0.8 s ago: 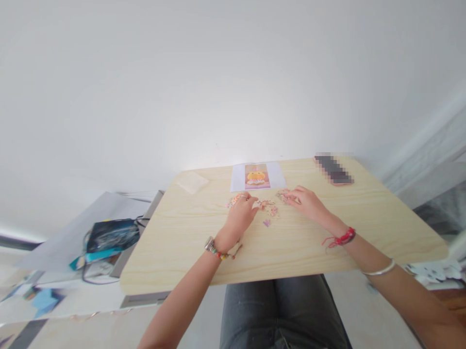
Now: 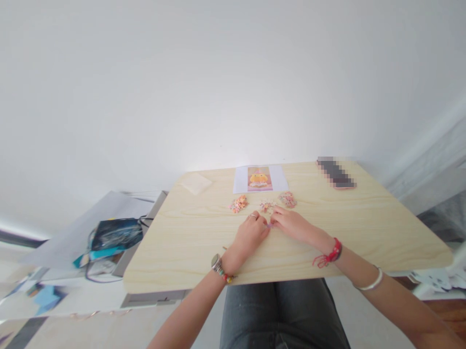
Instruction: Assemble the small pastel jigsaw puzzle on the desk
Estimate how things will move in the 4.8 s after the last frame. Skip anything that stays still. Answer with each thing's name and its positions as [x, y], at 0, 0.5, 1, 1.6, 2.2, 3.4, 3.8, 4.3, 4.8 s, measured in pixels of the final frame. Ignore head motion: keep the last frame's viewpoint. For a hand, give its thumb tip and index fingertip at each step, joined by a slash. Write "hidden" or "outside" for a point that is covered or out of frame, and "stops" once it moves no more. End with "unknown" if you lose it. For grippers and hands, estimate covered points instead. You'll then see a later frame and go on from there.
purple puzzle piece: [269, 224] [275, 214] [283, 198] hidden hidden hidden hidden hidden hidden
pastel pink puzzle piece: hidden hidden hidden hidden [274, 201] [294, 200] hidden hidden hidden
left hand: [266, 228]/[266, 228] [273, 219]/[273, 215] [278, 200]/[277, 195] [258, 210]/[259, 205] [269, 206]/[272, 199] [289, 202]/[289, 197] [266, 209]/[266, 205] [269, 219]/[270, 215] [267, 215]/[267, 213]
right hand: [274, 224]/[273, 227] [282, 212]/[281, 216] [290, 196]/[290, 200] [275, 203]/[277, 206] [276, 202]/[282, 210] [300, 200]/[297, 202] [292, 205]/[288, 207] [278, 213]/[277, 215] [274, 212]/[275, 211]

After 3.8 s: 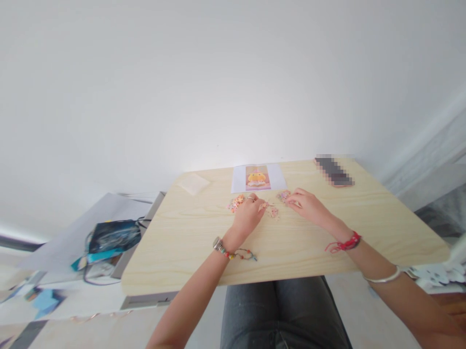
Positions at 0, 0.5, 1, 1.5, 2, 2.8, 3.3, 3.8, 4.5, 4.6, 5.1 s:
orange patterned puzzle piece: hidden [271, 210] [270, 209] [235, 203] hidden hidden hidden hidden hidden hidden hidden
pink and lilac puzzle piece: hidden hidden hidden hidden hidden [272, 204] [275, 204] [277, 203] [296, 197] [296, 197] hidden
left hand: [264, 208]/[265, 205] [268, 218]/[268, 214] [266, 214]/[265, 212] [234, 207]/[233, 206] [246, 218]/[246, 210] [266, 207]/[267, 203] [269, 207]/[272, 201] [273, 207]/[273, 204] [270, 205]/[272, 202] [264, 206]/[265, 204] [256, 206]/[257, 203]
right hand: [290, 204]/[287, 206] [277, 212]/[276, 214] [272, 211]/[273, 210] [239, 203]/[242, 204] [271, 205]/[269, 205] [274, 208]/[274, 206] [274, 205]/[280, 210] [282, 208]/[278, 204] [298, 197]/[296, 195] [298, 197]/[296, 194] [272, 201]/[271, 202]

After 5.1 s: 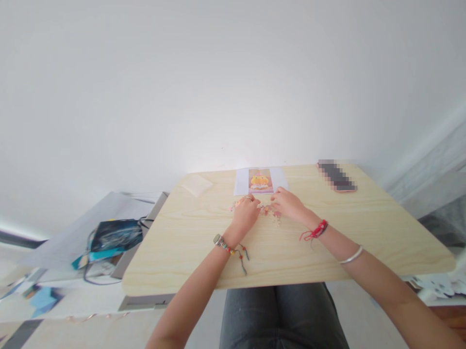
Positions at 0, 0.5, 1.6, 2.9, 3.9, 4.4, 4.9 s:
pastel pink puzzle piece: hidden [270, 200] [284, 202] hidden hidden hidden hidden
yellow-orange puzzle piece: hidden hidden hidden [264, 203] [260, 205] [236, 209] hidden
left hand: [259, 209]/[260, 206] [264, 207]/[267, 200] [281, 207]/[282, 203] [258, 205]/[260, 207] [255, 206]/[255, 209] [231, 215]/[232, 217] [234, 217]/[235, 214]
right hand: [274, 204]/[274, 206] [271, 204]/[274, 209] [288, 205]/[285, 204] [268, 204]/[269, 209] [267, 204]/[267, 206] [244, 211]/[242, 211] [272, 203]/[272, 206]

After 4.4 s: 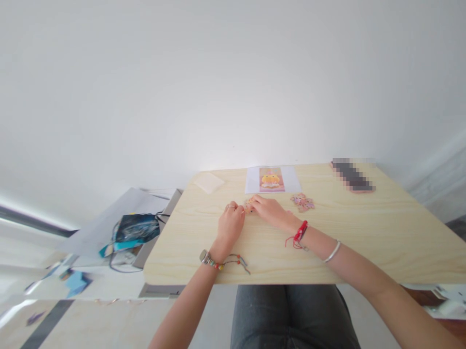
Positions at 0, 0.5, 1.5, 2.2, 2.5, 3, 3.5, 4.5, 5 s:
pink patterned puzzle piece: hidden hidden [282, 205] [304, 201] hidden hidden hidden hidden hidden
peach puzzle piece: hidden hidden hidden hidden hidden hidden [278, 210] [285, 210] [257, 203]
left hand: [243, 213]/[243, 214] [246, 215]/[246, 211] [279, 206]/[278, 206] [295, 207]/[296, 206] [277, 207]/[277, 206] [270, 210]/[272, 207] [276, 211]/[274, 212] [281, 213]/[281, 211] [254, 208]/[254, 207]
right hand: [255, 209]/[253, 209] [283, 202]/[283, 205] [289, 207]/[286, 205] [309, 205]/[306, 205] [312, 204]/[307, 204] [285, 211]/[286, 212] [284, 212]/[281, 212] [291, 209]/[288, 209] [262, 206]/[262, 207]

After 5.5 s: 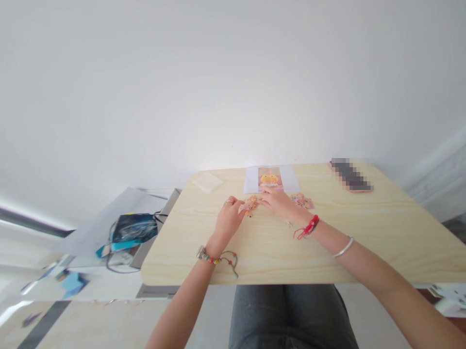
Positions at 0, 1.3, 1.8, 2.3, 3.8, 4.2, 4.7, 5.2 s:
pink patterned puzzle piece: hidden [272, 207] [307, 201] hidden hidden hidden hidden hidden
yellow patterned puzzle piece: hidden hidden hidden hidden [276, 202] [259, 201] [252, 201] hidden
left hand: [245, 209]/[246, 206] [270, 210]/[270, 208] [304, 205]/[304, 201] [272, 214]/[274, 210] [272, 205]/[272, 206] [254, 204]/[254, 206] [246, 205]/[247, 204] [267, 209]/[268, 207]
right hand: [261, 202]/[261, 204] [278, 208]/[278, 210] [311, 206]/[308, 206] [304, 206]/[298, 205] [282, 203]/[280, 202] [265, 203]/[266, 206] [258, 200]/[259, 202] [281, 205]/[282, 207]

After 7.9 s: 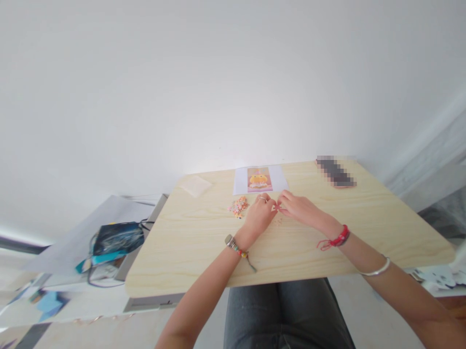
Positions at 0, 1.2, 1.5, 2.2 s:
orange puzzle piece: hidden [270, 210] [270, 209] [255, 207]
left hand: [275, 211]/[276, 207] [267, 213]/[266, 213] [264, 209]/[265, 212] [251, 211]/[253, 209]
right hand: [280, 208]/[282, 207] [275, 208]/[275, 210] [274, 209]/[275, 210] [261, 209]/[260, 208]

